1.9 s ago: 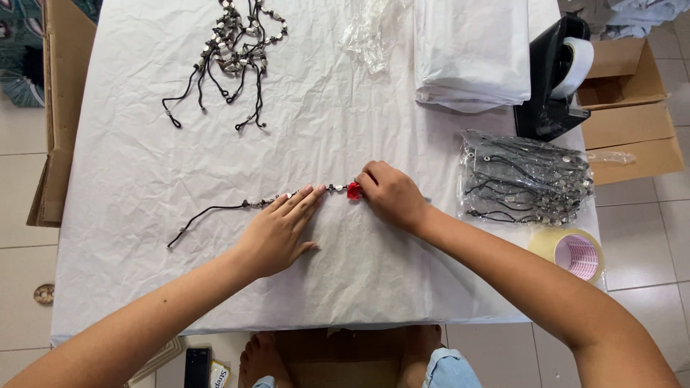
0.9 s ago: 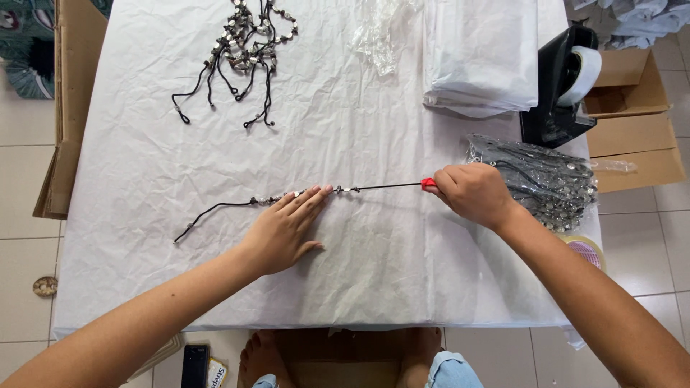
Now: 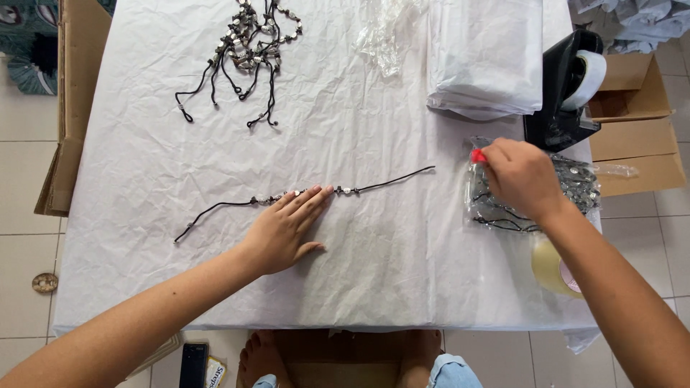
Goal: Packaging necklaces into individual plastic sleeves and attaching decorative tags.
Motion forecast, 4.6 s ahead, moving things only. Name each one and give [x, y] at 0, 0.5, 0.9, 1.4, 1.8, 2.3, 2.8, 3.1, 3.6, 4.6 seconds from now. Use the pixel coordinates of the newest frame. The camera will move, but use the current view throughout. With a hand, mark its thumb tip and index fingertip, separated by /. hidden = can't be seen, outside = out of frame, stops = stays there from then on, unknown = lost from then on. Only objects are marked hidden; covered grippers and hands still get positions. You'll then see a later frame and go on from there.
black cord necklace with silver beads: [307, 192] [310, 193] [304, 192] [312, 193] [312, 191] [321, 195] [317, 185] [312, 183] [319, 188] [321, 187]
small red patterned cloth: [479, 157] [373, 182] [376, 192] [352, 182] [342, 190] [351, 170] [330, 182] [326, 183] [339, 187] [346, 188]
left hand: [324, 250]/[330, 201] [325, 248]/[330, 201] [325, 249]/[331, 201] [314, 204]/[314, 180] [312, 196]/[308, 190] [327, 184]/[324, 195] [321, 180]/[319, 195] [321, 177]/[321, 194] [329, 184]/[330, 191] [329, 188]/[331, 191]
right hand: [478, 161]/[482, 161] [374, 184]/[367, 175] [382, 188]/[384, 185] [357, 191]/[354, 177] [347, 197]/[349, 188] [339, 175]/[338, 156] [335, 179]/[325, 154] [327, 184]/[329, 180] [335, 192]/[342, 188] [354, 191]/[353, 187]

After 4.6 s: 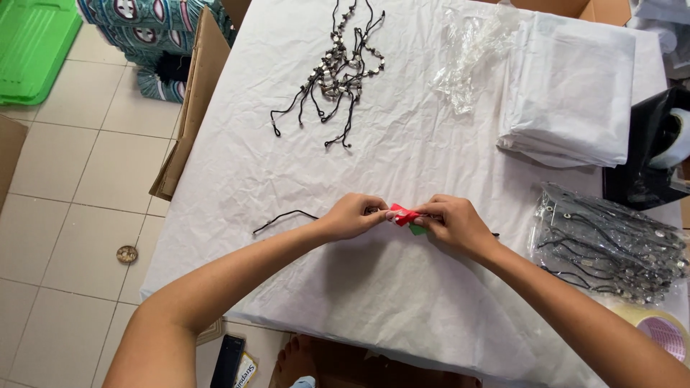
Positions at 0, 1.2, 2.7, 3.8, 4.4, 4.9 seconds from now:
black cord necklace with silver beads: [383, 213] [389, 215] [385, 217] [262, 227] [249, 227] [244, 228]
small red patterned cloth: [406, 218] [467, 222] [422, 213] [361, 193] [396, 160] [259, 215]
left hand: [391, 215]/[391, 219] [388, 216]/[389, 220] [391, 216]/[391, 215] [246, 232]/[256, 236] [234, 230]/[241, 241] [234, 231]/[243, 237]
right hand: [415, 222]/[414, 218] [479, 223]/[484, 231] [429, 221]/[424, 205] [362, 196]/[365, 192] [398, 158]/[394, 157] [269, 223]/[256, 202]

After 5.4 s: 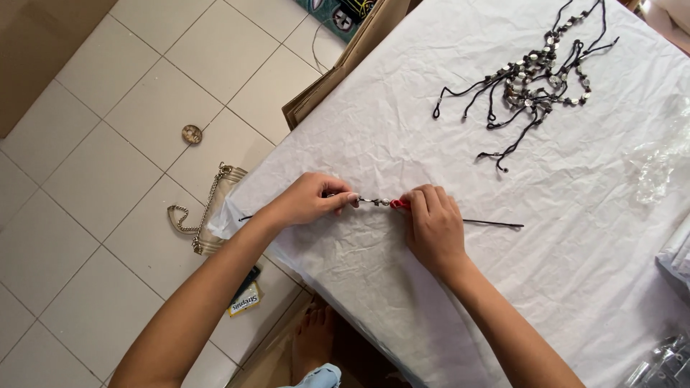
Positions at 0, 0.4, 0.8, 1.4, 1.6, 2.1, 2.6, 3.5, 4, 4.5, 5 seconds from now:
black cord necklace with silver beads: [368, 200] [372, 204] [371, 204] [370, 200] [370, 201] [366, 206] [367, 204] [405, 214] [430, 235] [457, 264] [475, 274]
small red patterned cloth: [401, 204] [412, 208] [419, 212] [446, 187] [423, 179] [376, 211] [378, 213] [447, 230] [535, 304] [564, 327] [585, 381]
left hand: [352, 197]/[356, 204] [356, 201]/[358, 207] [357, 202]/[357, 209] [354, 200]/[357, 207] [353, 200]/[357, 207] [354, 204]/[360, 207] [356, 203]/[360, 206] [385, 209]/[388, 210] [401, 224]/[404, 220] [437, 252]/[442, 251] [445, 260]/[455, 260]
right hand: [403, 204]/[405, 202] [410, 212]/[421, 208] [420, 214]/[425, 210] [454, 186]/[445, 192] [434, 189]/[429, 175] [394, 206]/[392, 201] [401, 208]/[397, 203] [463, 254]/[443, 234] [562, 326]/[548, 306] [600, 342]/[592, 340] [587, 387]/[584, 372]

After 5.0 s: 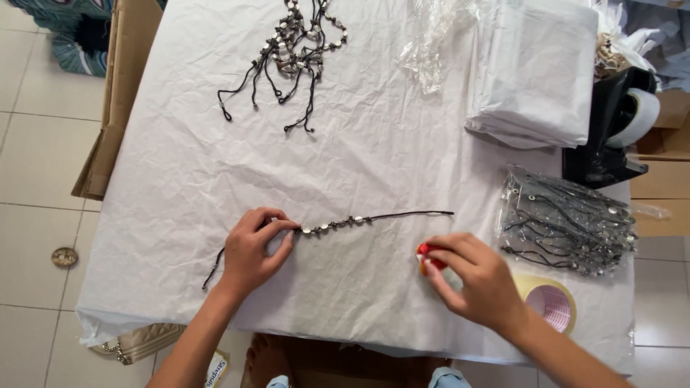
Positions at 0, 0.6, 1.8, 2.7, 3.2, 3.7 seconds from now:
small red patterned cloth: [429, 258] [371, 215] [429, 209] [381, 209] [442, 207] [377, 210]
left hand: [290, 232]/[297, 227] [370, 253]/[367, 216] stops
right hand: [432, 262]/[426, 251] [384, 239]/[367, 217] [439, 236]/[427, 210] [396, 237]/[380, 213] [446, 226]/[437, 201] [397, 240]/[377, 211]

